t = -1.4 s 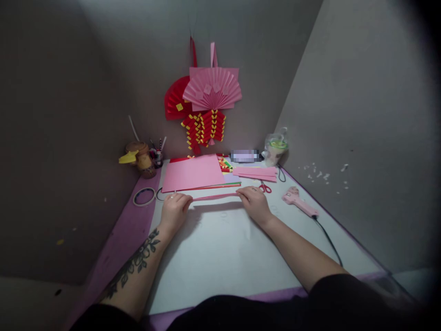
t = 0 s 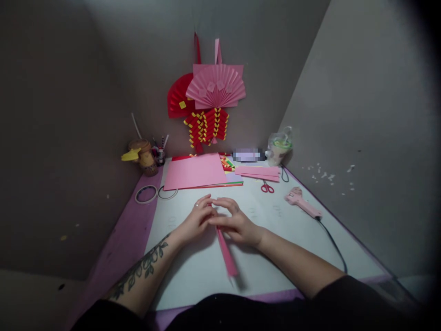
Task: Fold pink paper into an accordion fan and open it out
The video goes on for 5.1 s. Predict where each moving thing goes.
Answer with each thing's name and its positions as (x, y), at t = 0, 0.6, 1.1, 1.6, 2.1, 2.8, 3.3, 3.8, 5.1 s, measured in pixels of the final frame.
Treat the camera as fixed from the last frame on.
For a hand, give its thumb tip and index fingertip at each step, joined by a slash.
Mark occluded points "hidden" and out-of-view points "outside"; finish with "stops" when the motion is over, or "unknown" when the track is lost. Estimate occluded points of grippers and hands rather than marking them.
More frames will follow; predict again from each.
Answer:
pleated pink paper strip: (222, 241) (220, 204) (212, 208) (212, 203) stops
left hand: (211, 217)/(217, 219) (183, 193)/(187, 187) (201, 211)/(206, 207) (199, 212)/(206, 208) (204, 210)/(206, 211) (198, 211)/(201, 212) (204, 208)/(203, 210) (185, 213)/(190, 213) (197, 206)/(193, 210)
right hand: (222, 225)/(211, 222) (226, 206)/(219, 205) (221, 208)/(216, 207) (221, 206)/(221, 208) (220, 207)/(219, 209) (222, 210)/(222, 209) (222, 206)/(221, 208) (234, 204)/(235, 207) (226, 203)/(227, 207)

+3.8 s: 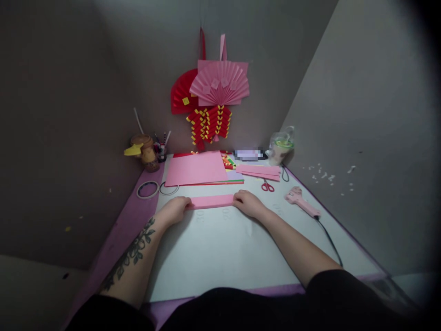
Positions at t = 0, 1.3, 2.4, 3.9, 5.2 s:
left hand: (186, 208)/(191, 209) (198, 202)/(194, 206) (187, 203)/(186, 205) (197, 208)/(211, 204) (190, 207)/(182, 209)
right hand: (234, 201)/(235, 204) (227, 200)/(228, 204) (227, 200)/(229, 204) (217, 218)/(216, 204) (232, 212)/(237, 209)

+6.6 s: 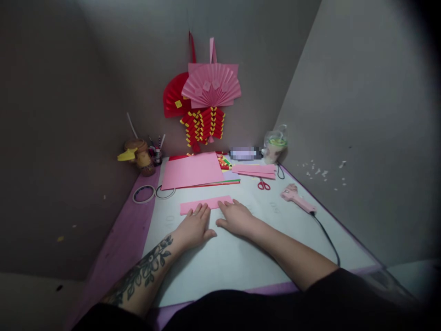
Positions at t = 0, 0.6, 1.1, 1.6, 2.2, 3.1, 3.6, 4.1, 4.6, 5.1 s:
pleated pink paper strip: (206, 204) (206, 204) (207, 204) (207, 205) (211, 207) (204, 190) (205, 189) (209, 201) (212, 215) (208, 195)
left hand: (215, 233)/(211, 209) (207, 232)/(194, 213) unknown
right hand: (217, 222)/(219, 202) (224, 216)/(230, 205) (226, 215)/(233, 205) (227, 206)/(222, 197) (224, 206)/(221, 207) (235, 203)/(229, 216) (238, 187)/(235, 192) (232, 193)/(227, 190) (217, 215)/(220, 217) (219, 198)/(218, 199)

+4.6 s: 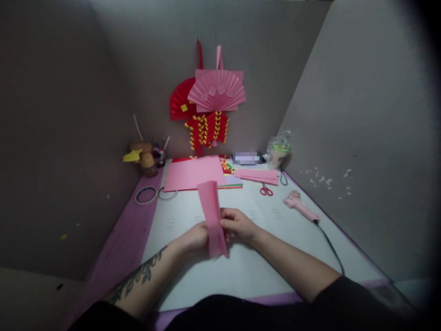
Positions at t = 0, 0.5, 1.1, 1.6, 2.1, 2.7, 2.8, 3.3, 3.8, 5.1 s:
pleated pink paper strip: (214, 219) (210, 199) (207, 203) stops
left hand: (224, 229)/(225, 231) (197, 206)/(200, 195) (199, 210)/(200, 211) (190, 209)/(193, 210) (198, 210)/(199, 212) (198, 208)/(199, 210) (194, 208)/(194, 210) (198, 211)/(197, 212) (200, 208)/(199, 211) (187, 209)/(182, 213)
right hand: (219, 219)/(222, 222) (221, 201)/(220, 202) (216, 206)/(215, 207) (232, 203)/(230, 206) (219, 206)/(219, 208) (221, 204)/(221, 207) (226, 203)/(225, 206) (221, 208)/(221, 208) (220, 204)/(220, 207) (229, 203)/(233, 206)

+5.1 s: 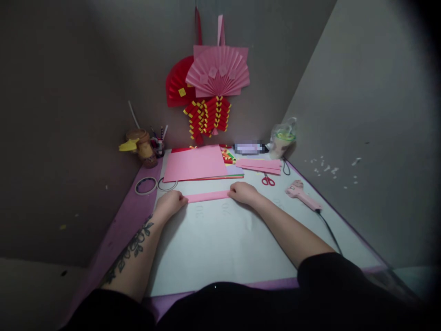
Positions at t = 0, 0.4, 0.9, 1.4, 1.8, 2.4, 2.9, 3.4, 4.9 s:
left hand: (187, 200)/(182, 204) (187, 199)/(182, 203) (187, 198)/(184, 201) (189, 199)/(187, 203) (186, 200)/(182, 202) (195, 202)/(206, 200) (196, 203)/(205, 202) (180, 203)/(183, 207) (206, 217)/(202, 203)
right hand: (230, 193)/(233, 195) (233, 192)/(236, 195) (233, 192)/(236, 193) (233, 192)/(236, 193) (233, 193)/(237, 193) (222, 200)/(213, 198) (222, 201)/(218, 200) unknown

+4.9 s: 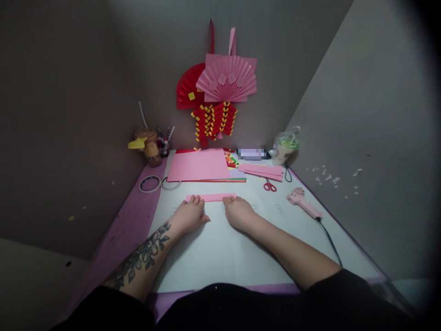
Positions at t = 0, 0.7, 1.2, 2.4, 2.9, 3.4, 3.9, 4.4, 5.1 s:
pleated pink paper strip: (212, 198) (214, 198) (213, 198) (216, 199) (217, 197) (216, 204) (213, 207) (213, 207) (223, 199)
left hand: (208, 218)/(205, 204) (192, 195)/(187, 201) (207, 215)/(211, 204) (200, 202)/(204, 202) (197, 194)/(198, 197) (201, 201)/(197, 202) (207, 204)/(205, 205) (200, 204)/(201, 206) (195, 199)/(196, 200)
right hand: (230, 209)/(225, 202) (242, 202)/(237, 203) (246, 201)/(240, 203) (230, 199)/(229, 200) (237, 192)/(233, 195) (233, 198)/(233, 200) (218, 203)/(217, 204) (223, 203)/(223, 204) (250, 182)/(240, 191)

